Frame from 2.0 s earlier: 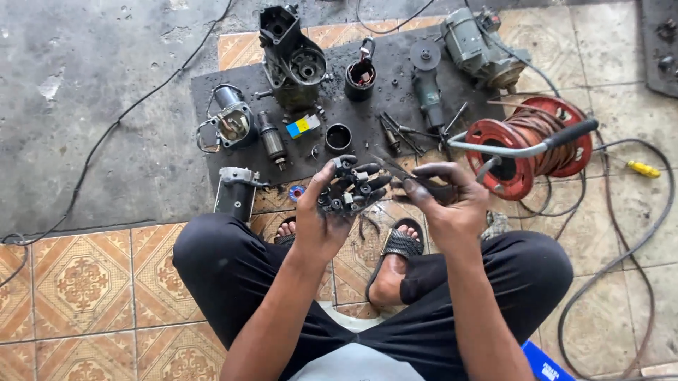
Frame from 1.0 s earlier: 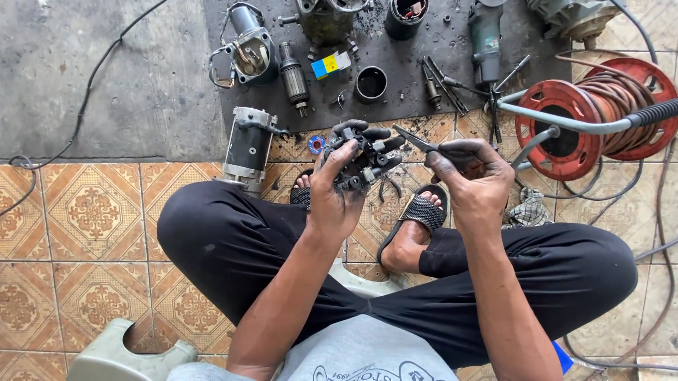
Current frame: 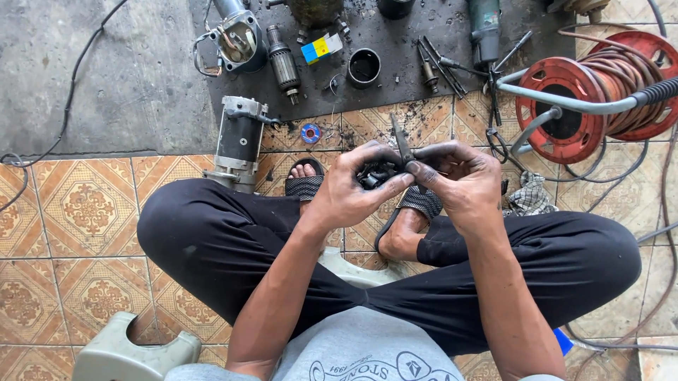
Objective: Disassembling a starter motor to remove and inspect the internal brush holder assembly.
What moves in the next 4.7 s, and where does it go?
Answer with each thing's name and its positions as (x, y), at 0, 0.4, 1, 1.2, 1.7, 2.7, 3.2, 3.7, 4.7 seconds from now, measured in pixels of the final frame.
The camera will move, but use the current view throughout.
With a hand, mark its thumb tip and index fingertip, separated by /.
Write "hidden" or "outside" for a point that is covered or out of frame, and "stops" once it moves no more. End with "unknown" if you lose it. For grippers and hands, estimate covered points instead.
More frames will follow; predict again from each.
black ring-shaped brush holder assembly: (376, 173) (377, 176) (371, 173) (376, 178) (359, 157) (359, 157) (356, 157) (354, 160) (351, 154)
grey-handled needle-nose pliers: (407, 151) (409, 161) (406, 140) (422, 151) (434, 161) (418, 172) (415, 171) (409, 169) (403, 153)
left hand: (410, 178)/(407, 168) (408, 183)/(404, 173) (399, 159)/(397, 154) (408, 172)/(405, 159) (337, 128)/(356, 128) (341, 132)/(360, 130) (339, 135)/(358, 132) (336, 141)/(342, 131) (325, 141)/(329, 142)
right hand: (408, 164)/(418, 151) (414, 163)/(427, 143) (414, 186)/(410, 141) (428, 155)/(414, 151) (419, 163)/(430, 161) (401, 172)/(423, 176) (402, 171)/(420, 176) (388, 167)/(401, 168) (390, 149)/(395, 158)

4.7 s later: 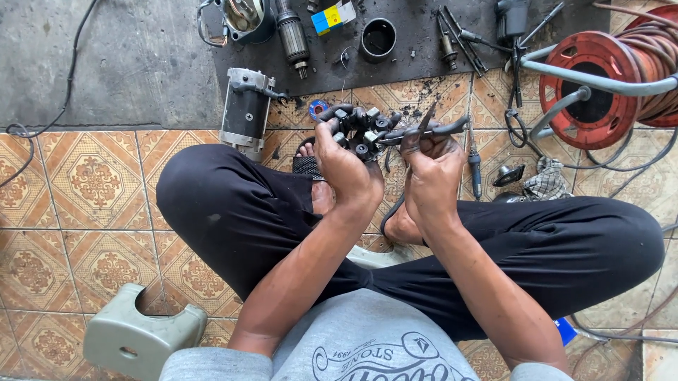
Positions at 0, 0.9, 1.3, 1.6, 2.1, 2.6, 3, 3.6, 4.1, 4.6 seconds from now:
grey-handled needle-nose pliers: (418, 132) (415, 132) (417, 131) (418, 131) (417, 131) (414, 137) (406, 161) (399, 176) (412, 171) (398, 174)
left hand: (335, 117)/(340, 118) (340, 107)/(336, 115) (346, 112)/(354, 106) (339, 114)/(349, 111) (343, 111)/(349, 108) (331, 111)/(338, 106) (333, 111)/(347, 101) (336, 115)/(348, 104) (342, 112)/(349, 112) (330, 122)/(343, 110)
right hand: (405, 127)/(409, 138) (397, 120)/(400, 128) (399, 123)/(406, 128) (403, 124)/(407, 128) (397, 124)/(403, 127) (394, 136)/(404, 136) (381, 148)/(385, 145) (378, 167)/(375, 137) (390, 165)/(389, 120) (377, 160)/(376, 120)

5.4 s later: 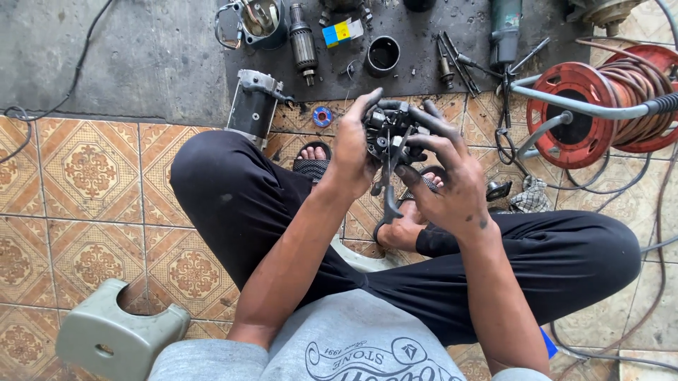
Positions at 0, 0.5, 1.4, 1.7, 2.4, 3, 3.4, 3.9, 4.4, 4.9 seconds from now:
black ring-shaped brush holder assembly: (388, 129) (409, 126) (374, 148) (376, 149) (380, 167) (408, 173) (405, 168) (377, 153) (363, 138) (358, 118)
grey-handled needle-nose pliers: (390, 169) (415, 155) (398, 148) (395, 153) (369, 143) (441, 159) (625, 158) (480, 141) (498, 128) (470, 133)
left hand: (377, 91)/(404, 105) (438, 163)/(429, 104) (405, 150)/(387, 144) (396, 145)/(383, 144) (378, 147)/(390, 154) (425, 208)/(429, 169) (413, 191)/(426, 160) (329, 126)/(403, 127) (323, 104)/(397, 99) (309, 86)/(367, 100)
right hand: (396, 168)/(405, 141) (428, 156)/(435, 143) (388, 164)/(397, 160) (390, 164)/(399, 159) (416, 163)/(426, 137) (422, 154)/(423, 147) (673, 194)/(657, 149) (478, 135)/(480, 123) (502, 123)/(503, 111) (461, 136)/(481, 125)

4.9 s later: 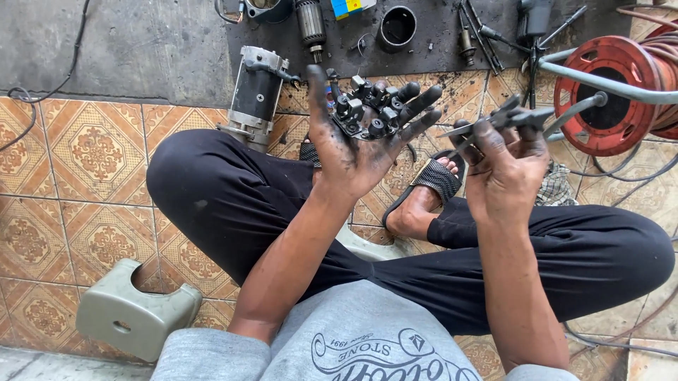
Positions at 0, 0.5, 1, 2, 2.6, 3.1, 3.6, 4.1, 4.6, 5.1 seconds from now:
black ring-shaped brush holder assembly: (367, 109) (384, 115) (385, 106) (396, 126) (401, 129) (405, 129) (377, 109) (398, 113) (440, 111) (424, 126)
grey-handled needle-nose pliers: (493, 123) (472, 146) (420, 157) (439, 155) (441, 155) (447, 154) (423, 153) (431, 155) (462, 133) (411, 153)
left hand: (312, 72)/(377, 88) (371, 78)/(386, 91) (379, 77)/(393, 55) (390, 94)/(406, 96) (399, 113)/(400, 112) (408, 112)/(408, 113) (379, 103)/(385, 92) (398, 85)/(395, 74) (428, 166)/(452, 86) (449, 156)/(436, 114)
right hand: (482, 127)/(506, 114) (455, 157)/(493, 148) (422, 156)/(425, 154) (423, 152)/(434, 152) (425, 147)/(428, 150) (426, 146)/(430, 147) (406, 142)/(409, 143) (423, 159)/(422, 145) (479, 138)/(473, 122) (459, 156)/(465, 130)

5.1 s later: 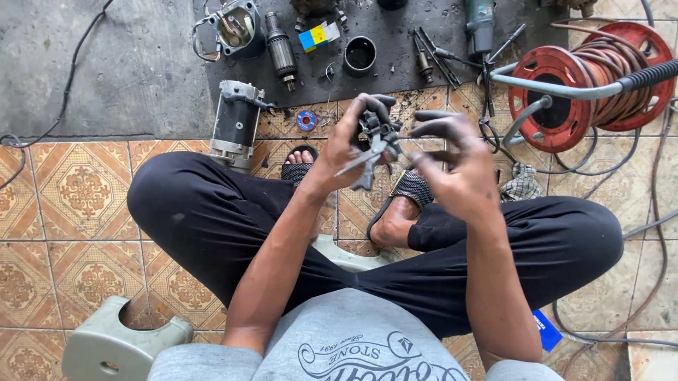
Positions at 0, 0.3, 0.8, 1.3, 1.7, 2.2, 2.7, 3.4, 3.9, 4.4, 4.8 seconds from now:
black ring-shaped brush holder assembly: (379, 131) (377, 130) (377, 131) (362, 132) (355, 132) (361, 140) (360, 143) (382, 155) (383, 148) (358, 128) (351, 142)
grey-handled needle-nose pliers: (371, 157) (388, 143) (387, 136) (366, 144) (362, 126) (369, 123) (357, 119) (414, 140) (409, 133) (473, 106) (432, 73)
left hand: (403, 155)/(389, 121) (392, 152)/(379, 119) (398, 141)/(379, 120) (384, 143)/(375, 127) (371, 123)/(368, 136) (384, 125)/(362, 137) (369, 123)/(361, 139) (397, 172)/(392, 139) (400, 174)/(396, 137) (360, 153)/(377, 123) (326, 122)/(371, 121)
right hand: (410, 154)/(412, 131) (394, 151)/(394, 143) (381, 151)/(379, 148) (368, 159)/(371, 148) (370, 153)/(369, 150) (377, 142)/(376, 144) (382, 135)/(389, 108) (387, 139)/(387, 133) (404, 146)/(407, 138) (464, 104)/(478, 74) (438, 82)/(469, 51)

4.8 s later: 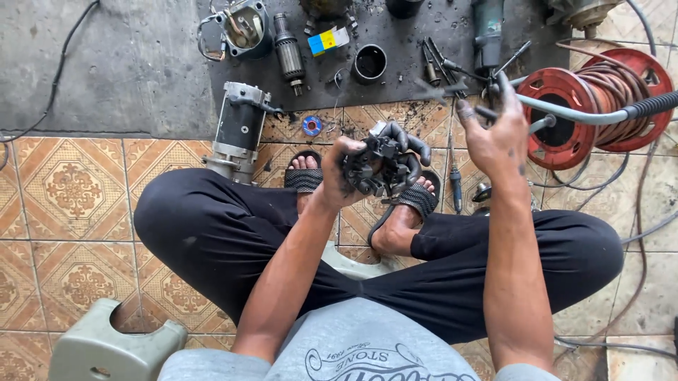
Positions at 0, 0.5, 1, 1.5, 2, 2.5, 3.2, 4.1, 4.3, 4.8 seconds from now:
black ring-shaped brush holder assembly: (379, 166) (384, 166) (392, 162) (387, 163) (377, 156) (398, 129) (407, 125) stops
grey-handled needle-nose pliers: (456, 95) (437, 109) stops
left hand: (356, 145)/(399, 145) (365, 128)/(408, 141) (382, 125)/(397, 139) (380, 118)/(421, 120) (361, 120)/(397, 118) (370, 131)/(374, 109) (377, 133)/(380, 115) stops
right hand: (458, 102)/(491, 73) (450, 146)/(435, 130) (423, 158)/(422, 141) (438, 142)/(431, 134) (447, 143)/(448, 124) (417, 138)/(424, 111) (434, 131)/(431, 111) stops

